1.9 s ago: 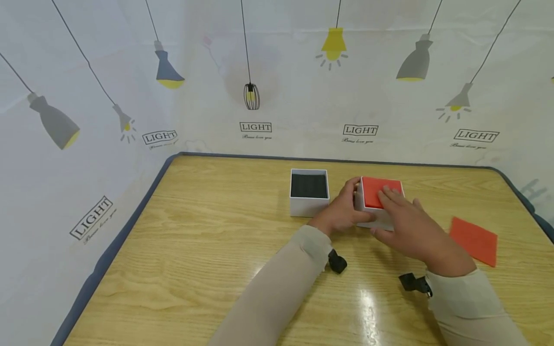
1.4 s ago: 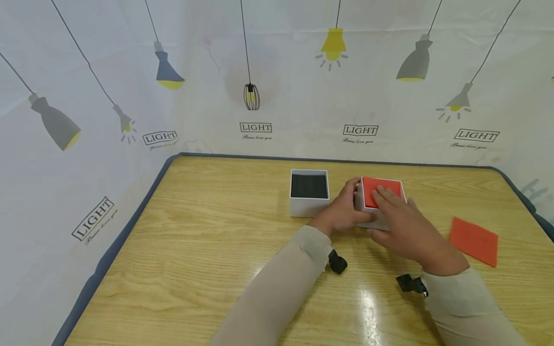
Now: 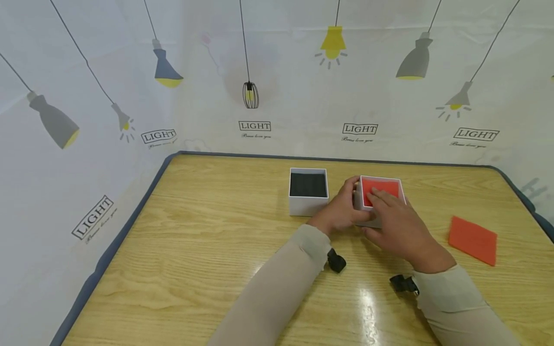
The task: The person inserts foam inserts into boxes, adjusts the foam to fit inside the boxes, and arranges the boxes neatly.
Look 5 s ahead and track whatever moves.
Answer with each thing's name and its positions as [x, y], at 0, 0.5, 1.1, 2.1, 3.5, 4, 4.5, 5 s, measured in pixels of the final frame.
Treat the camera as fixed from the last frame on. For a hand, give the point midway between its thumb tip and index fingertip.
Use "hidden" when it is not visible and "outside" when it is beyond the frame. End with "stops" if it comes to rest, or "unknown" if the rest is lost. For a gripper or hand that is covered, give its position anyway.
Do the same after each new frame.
red foam insert: [473, 239] [473, 239] [473, 239] [473, 239] hidden hidden [468, 230] [467, 219]
right hand: [363, 210] [363, 211] [363, 209] [426, 186] unknown

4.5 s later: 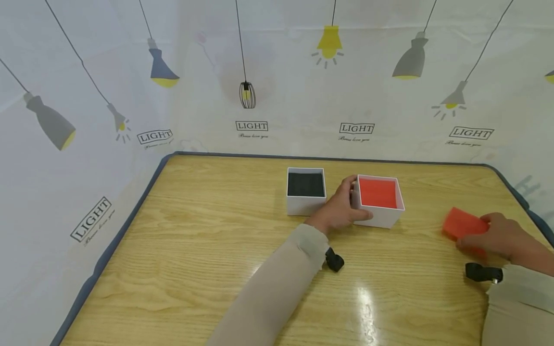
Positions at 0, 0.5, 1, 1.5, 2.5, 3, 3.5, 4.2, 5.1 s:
red foam insert: [466, 228] [464, 216] [460, 202] [449, 194] [397, 188] [385, 191] [382, 191] stops
right hand: [465, 229] [462, 217] [454, 202] [444, 193] [398, 186] [387, 186] [385, 185] [383, 187] [372, 212]

